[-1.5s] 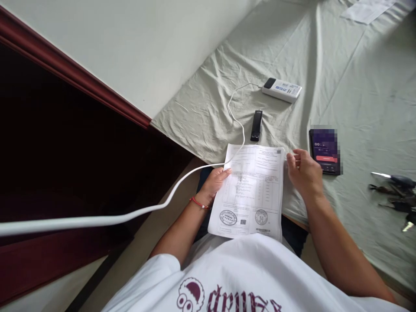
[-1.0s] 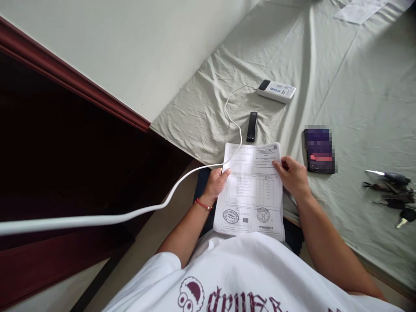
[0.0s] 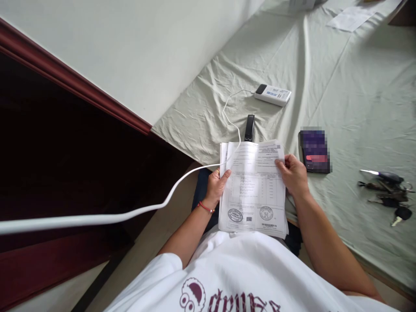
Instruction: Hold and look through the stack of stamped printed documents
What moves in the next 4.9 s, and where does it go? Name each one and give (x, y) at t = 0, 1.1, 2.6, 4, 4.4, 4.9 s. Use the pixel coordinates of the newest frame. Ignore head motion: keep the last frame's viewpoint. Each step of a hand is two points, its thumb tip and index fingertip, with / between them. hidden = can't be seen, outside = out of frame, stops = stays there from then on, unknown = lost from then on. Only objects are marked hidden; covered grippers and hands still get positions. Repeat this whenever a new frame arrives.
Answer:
left hand: (230, 170)/(231, 169) (228, 169)/(230, 171) (233, 177)/(235, 171) (221, 143)/(222, 152) (233, 152)/(232, 143) (236, 152)/(240, 157)
right hand: (275, 160)/(278, 163) (276, 160)/(279, 166) (275, 164)/(269, 158) (268, 167)/(264, 168) (268, 165)/(266, 168) (273, 159)/(268, 161)

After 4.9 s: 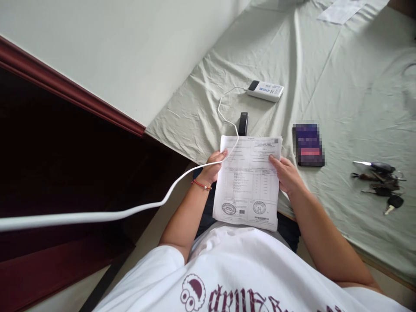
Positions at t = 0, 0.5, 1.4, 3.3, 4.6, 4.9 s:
left hand: (231, 149)/(235, 154) (228, 155)/(234, 159) (226, 172)/(222, 182) (229, 172)/(229, 178) (226, 169)/(229, 176) (225, 170)/(228, 177)
right hand: (268, 155)/(263, 157) (273, 153)/(268, 155) (275, 153)/(270, 152) (278, 152)/(272, 155) (243, 124)/(234, 127) (244, 126)/(234, 128)

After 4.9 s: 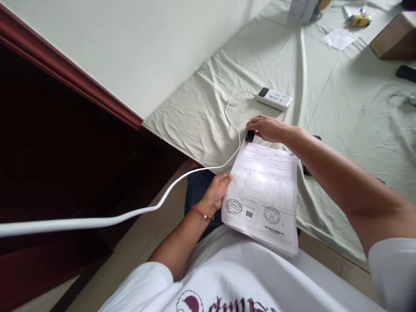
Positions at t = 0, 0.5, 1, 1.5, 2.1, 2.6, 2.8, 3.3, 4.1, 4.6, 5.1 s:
stack of stamped printed documents: (263, 191) (262, 193) (265, 191) (264, 192) (260, 197) (261, 199) (263, 200) (263, 200) (264, 202) stops
left hand: (237, 175)/(237, 182) (239, 176)/(237, 185) (240, 174)/(237, 185) (239, 175)/(236, 185) (234, 185)/(229, 193) (237, 203)/(237, 201) (242, 212)/(241, 208) (229, 202)/(227, 205) (230, 205)/(220, 195) (230, 202)/(227, 199) (236, 208)/(232, 207)
right hand: (255, 131)/(243, 132) (236, 118)/(238, 115) (236, 121)/(235, 123) (237, 118)/(237, 118) (268, 142)/(265, 139) (272, 152)/(265, 156) (270, 154)/(265, 156) stops

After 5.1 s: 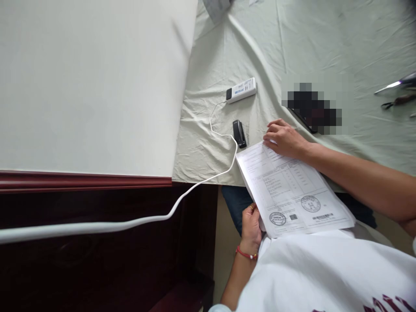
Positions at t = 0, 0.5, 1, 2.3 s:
left hand: (264, 205)/(263, 205) (252, 204)/(248, 208) (252, 205)/(258, 207) (247, 204)/(243, 205)
right hand: (264, 141)/(264, 144) (267, 140)/(267, 143) (269, 137)/(268, 140) (275, 135)/(274, 137)

